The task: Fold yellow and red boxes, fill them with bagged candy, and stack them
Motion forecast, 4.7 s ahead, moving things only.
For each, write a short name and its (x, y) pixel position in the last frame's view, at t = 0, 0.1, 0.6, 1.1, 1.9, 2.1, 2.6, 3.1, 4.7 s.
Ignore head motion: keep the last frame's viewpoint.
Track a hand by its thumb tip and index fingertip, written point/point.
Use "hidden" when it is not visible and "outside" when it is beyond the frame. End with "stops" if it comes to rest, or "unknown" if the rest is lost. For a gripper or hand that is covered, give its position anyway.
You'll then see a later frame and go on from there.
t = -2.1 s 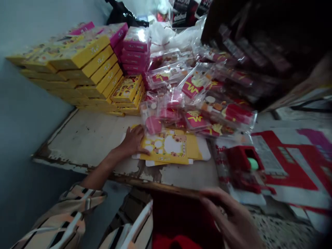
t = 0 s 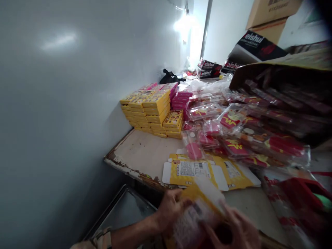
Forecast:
yellow candy box: (196, 216) (203, 214) (226, 248) outside outside (254, 241) outside outside (145, 157)
left hand: (198, 205)/(194, 205) (191, 184)/(194, 186) (206, 191)/(209, 190) (235, 214)/(233, 214) (243, 199)/(231, 196) (252, 198)/(239, 193) (271, 226)/(257, 224) (306, 248)/(280, 243) (157, 155)/(147, 142)
right hand: (206, 218)/(219, 195) (213, 199)/(235, 181) (242, 209)/(229, 197) (258, 233)/(247, 224) outside outside outside outside unknown

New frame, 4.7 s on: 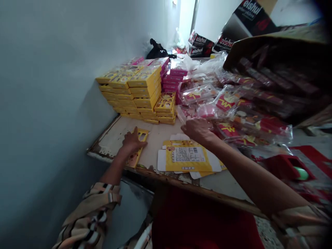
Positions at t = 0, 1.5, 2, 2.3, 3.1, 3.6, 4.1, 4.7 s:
yellow candy box: (136, 147) hidden (240, 165) (248, 170) (253, 178) (250, 183) (253, 212) (251, 244)

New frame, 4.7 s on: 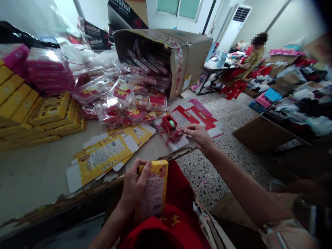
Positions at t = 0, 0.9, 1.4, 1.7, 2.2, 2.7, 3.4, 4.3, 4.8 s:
yellow candy box: (153, 190) (162, 190) (152, 180) (38, 110) (44, 103) stops
yellow candy box: (103, 158) (103, 158) (103, 158) (103, 158) (103, 158) (103, 159) (133, 162) (134, 162) (130, 142)
left hand: (150, 164)/(148, 170) (167, 158)/(163, 162) (154, 199)/(153, 160) (18, 123)/(30, 113) (86, 142)/(86, 135) (108, 155)/(104, 144) (144, 156)/(144, 162) (145, 156)/(144, 156) (134, 133)/(131, 136)
right hand: (179, 130)/(182, 133) (167, 162)/(156, 152) (165, 158)/(162, 157) unknown

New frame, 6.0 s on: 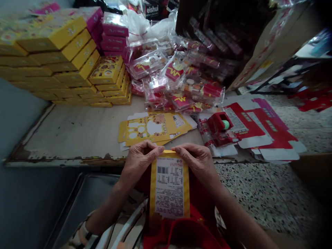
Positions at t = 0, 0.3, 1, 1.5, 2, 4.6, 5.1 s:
yellow candy box: (170, 188) (173, 181) (174, 161) (184, 175) (192, 178) (101, 119) (140, 123)
clear bag of candy: (175, 68) (175, 68) (175, 68) (175, 68) (175, 68) (146, 42) (162, 69)
left hand: (164, 149)/(158, 153) (168, 141)/(162, 146) (169, 127)/(159, 131) (190, 145)/(186, 150) (210, 149)/(198, 151) (112, 133)/(88, 97) unknown
right hand: (176, 149)/(173, 152) (178, 142)/(180, 148) (246, 129)/(245, 117) (237, 132)/(237, 136) (237, 145)/(238, 148) (144, 45)/(155, 58) (164, 116)/(172, 112)

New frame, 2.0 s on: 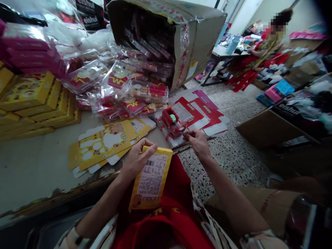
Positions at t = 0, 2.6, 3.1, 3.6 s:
yellow candy box: (151, 178) (12, 157) (70, 145) (129, 133)
clear bag of candy: (117, 77) (54, 62) (72, 87) hidden
left hand: (158, 146)/(152, 150) (42, 167)/outside unknown
right hand: (183, 134)/(187, 136) (22, 69)/(52, 79) (83, 132)/(91, 126) (123, 155)/(115, 104)

